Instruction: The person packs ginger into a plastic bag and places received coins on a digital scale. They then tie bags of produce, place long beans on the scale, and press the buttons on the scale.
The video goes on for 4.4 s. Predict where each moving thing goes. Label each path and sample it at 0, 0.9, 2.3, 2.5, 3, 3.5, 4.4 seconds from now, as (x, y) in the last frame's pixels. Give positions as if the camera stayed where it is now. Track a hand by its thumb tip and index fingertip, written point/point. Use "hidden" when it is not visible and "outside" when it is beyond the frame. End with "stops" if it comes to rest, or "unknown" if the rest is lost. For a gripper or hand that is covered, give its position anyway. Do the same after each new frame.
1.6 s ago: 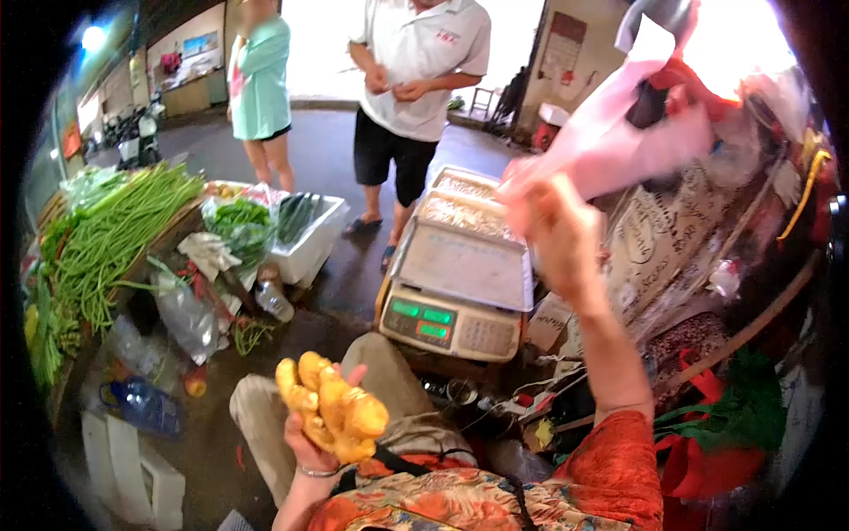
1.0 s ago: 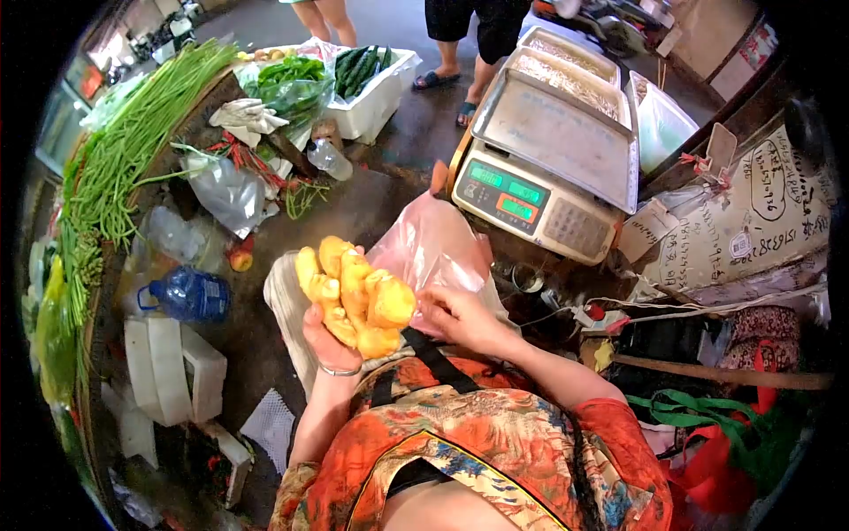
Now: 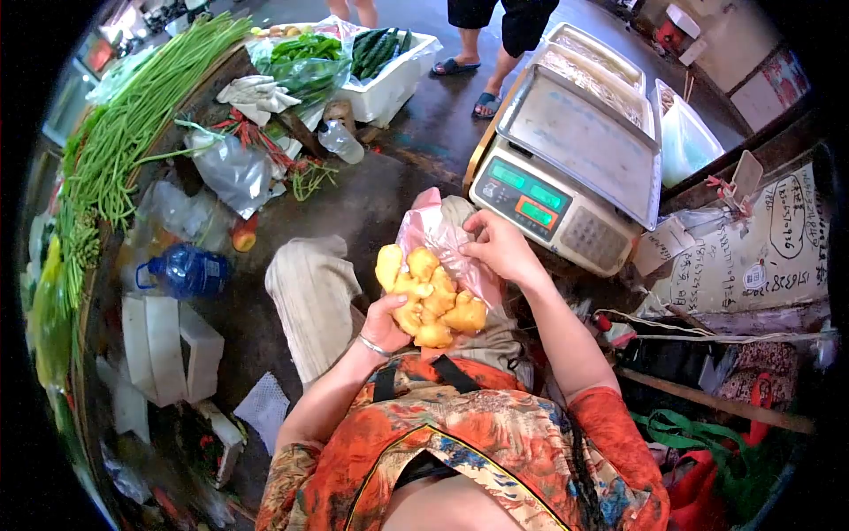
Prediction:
knobby yellow ginger root: (428, 296) (392, 304) (281, 280) (316, 283) (376, 270) (329, 255) (492, 372)
pink plastic bag: (444, 242) (442, 250) (447, 264) (461, 246) (397, 268) (348, 253) (490, 349)
left hand: (403, 297)/(428, 273) (354, 310)/(401, 266) (240, 302)/(255, 252) (288, 302)/(296, 254) (360, 283)/(381, 225) (312, 274)/(333, 247) (420, 328)/(413, 284)
right hand: (466, 245)/(472, 229) (456, 277)/(462, 275) (556, 223)/(530, 212) (539, 197)/(512, 173) (411, 364)/(362, 325) (395, 375)/(386, 369) (577, 325)/(564, 314)

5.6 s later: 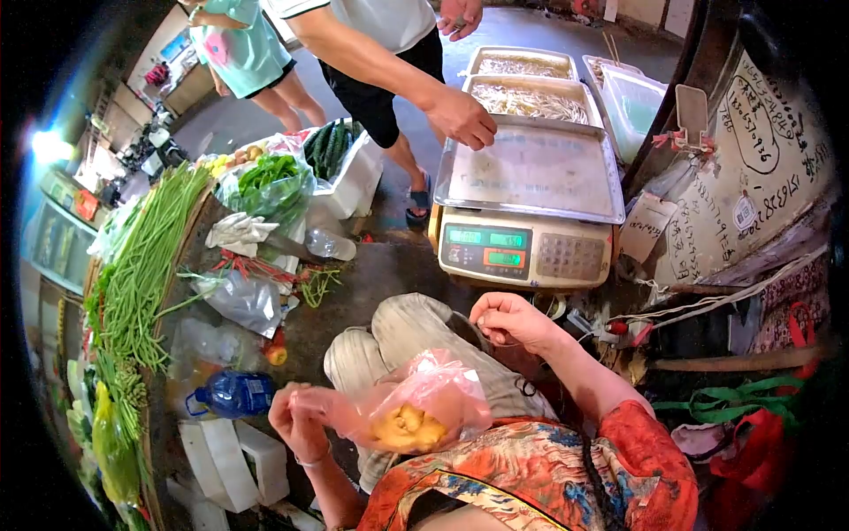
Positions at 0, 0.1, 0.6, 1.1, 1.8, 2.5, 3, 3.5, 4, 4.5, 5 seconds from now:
knobby yellow ginger root: (407, 427) (406, 426) (424, 410) (423, 405) stops
pink plastic bag: (409, 405) (406, 402) (417, 391) stops
silver coin: hidden hidden hidden (485, 145) (524, 156) (524, 167) stops
left hand: (295, 398)/(302, 393) (308, 373)/(316, 375) (358, 348)/(359, 345) (359, 342)/(360, 349) (356, 342)/(356, 352) stops
right hand: (481, 320)/(473, 322) (486, 310)/(478, 312) (518, 215)/(520, 192) (500, 147)/(494, 134) (528, 154)/(526, 155) (521, 142)/(517, 145) (531, 139)/(525, 142) (517, 147)/(515, 143) (489, 152)/(487, 150) (489, 149)/(492, 148) (493, 155)/(492, 155)

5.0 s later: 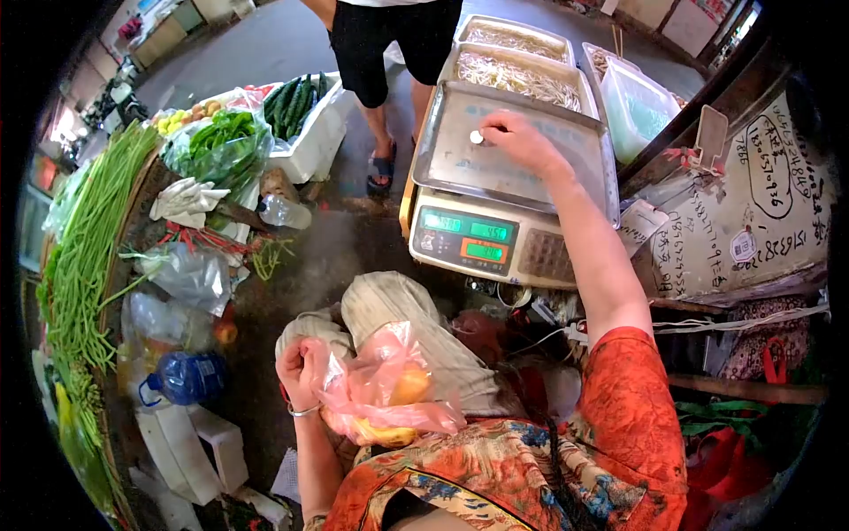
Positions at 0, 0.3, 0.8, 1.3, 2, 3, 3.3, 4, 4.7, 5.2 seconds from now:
knobby yellow ginger root: (394, 408) (394, 407) (394, 407) (394, 407) (388, 412) (395, 406) (393, 404) (366, 398) (353, 400) (371, 393)
pink plastic bag: (386, 388) (386, 387) (384, 386) (384, 385) (380, 392) (385, 390) (386, 388) (367, 384) (357, 386) (375, 380)
silver coin: (516, 152) (516, 152) (516, 152) (523, 166) (532, 190) stops
silver coin: (500, 139) (500, 139) (500, 139) (507, 157) (517, 187) stops
left hand: (312, 347)/(315, 344) (311, 345)/(312, 342) (310, 350)/(311, 345) (310, 350)/(314, 350) (308, 358)/(311, 357) (305, 357)/(309, 353) (310, 357)/(312, 352) (307, 356)/(304, 350) (301, 358)/(297, 351) (298, 355)/(297, 352)
right hand: (484, 134)/(482, 133) (481, 134)/(486, 136) (510, 139)/(506, 132) (496, 152)/(495, 128) (529, 183)/(511, 178) (524, 218)/(517, 222) (492, 313)/(489, 319) (513, 283)/(512, 289) (430, 173)/(413, 165) (490, 131)/(463, 128)

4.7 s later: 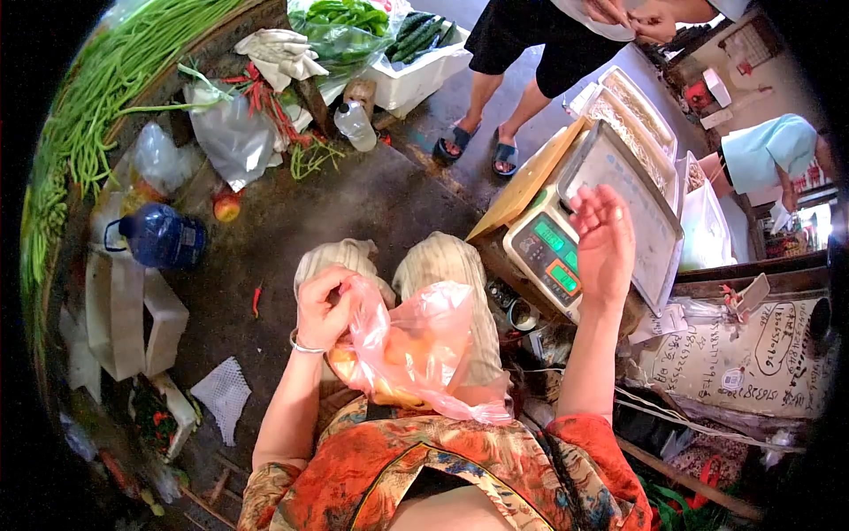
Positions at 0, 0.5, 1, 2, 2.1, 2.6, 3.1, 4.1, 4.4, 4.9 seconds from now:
knobby yellow ginger root: (395, 361) (413, 361) (418, 358) (420, 357) (422, 358) (420, 359) (423, 361) (410, 363) (413, 362) (419, 360)
shiny silver coin: hidden hidden hidden (620, 229) (620, 233) (609, 256) (589, 270) hidden hidden hidden
dull silver coin: hidden hidden hidden (620, 242) (621, 245) (608, 272) (590, 295) hidden hidden hidden
left hand: (355, 292)/(354, 283) (351, 286)/(351, 283) (358, 282)/(357, 282) (356, 282)/(358, 282) (359, 282)/(359, 281) (353, 281)/(354, 273) (365, 277)/(362, 284) (349, 282)/(352, 272) stops
right hand: (611, 208)/(594, 188) (641, 198)/(620, 178) (641, 227)/(622, 207) (644, 235)/(627, 210) (641, 236)/(626, 211) (617, 270)/(616, 233) (636, 278)/(599, 245) (495, 325)/(487, 325) (509, 301)/(501, 298) (511, 321)/(502, 317)

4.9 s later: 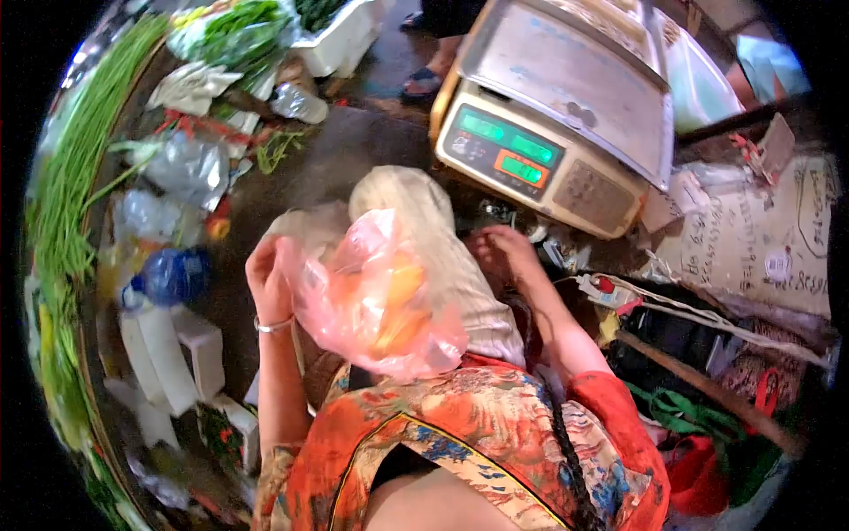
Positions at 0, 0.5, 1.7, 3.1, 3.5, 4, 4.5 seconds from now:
knobby yellow ginger root: (378, 305) (364, 361) (283, 336) hidden hidden hidden hidden
pink plastic bag: (373, 297) (347, 335) (241, 298) hidden hidden hidden hidden
left hand: (286, 246)/(290, 236) (233, 315)/(239, 316) (132, 131)/(156, 123) (295, 208)/(296, 181) (285, 249)/(282, 230) (281, 251)/(279, 233) (277, 249)/(277, 235)
right hand: (492, 236)/(482, 234) (429, 325)/(427, 318) (429, 207)/(404, 177) (577, 147)/(564, 115) (587, 145)/(571, 122) (529, 219)/(522, 225) (512, 192)/(505, 197)

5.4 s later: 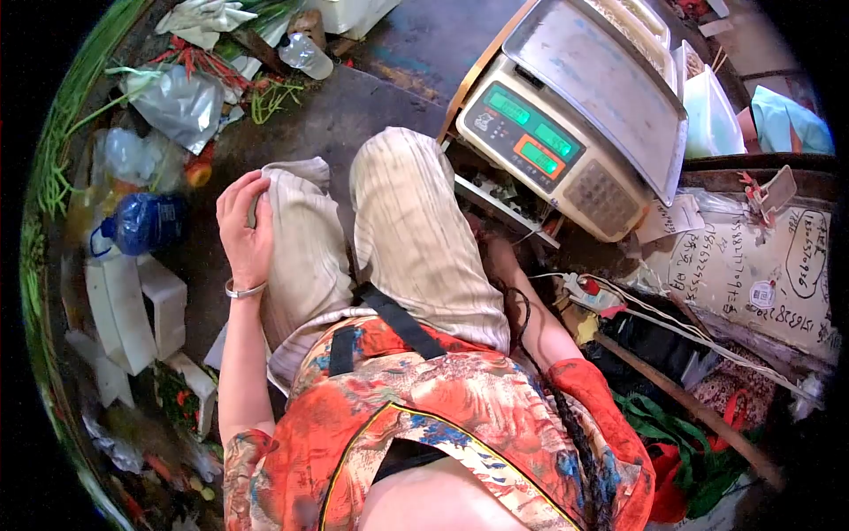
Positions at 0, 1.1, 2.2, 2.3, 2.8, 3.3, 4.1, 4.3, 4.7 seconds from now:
left hand: (263, 199)/(266, 182) (263, 202)/(259, 188) (264, 205)/(260, 191) (265, 205)/(261, 191) (263, 203)/(260, 189) (287, 202)/(260, 171) stops
right hand: (473, 221)/(462, 218) (551, 206)/(548, 208) (505, 227)/(509, 218) (503, 224)/(507, 216) (502, 199)/(517, 189) (431, 177)/(436, 151) (334, 196)/(333, 195) (338, 189)/(329, 184) (330, 182)/(327, 175)

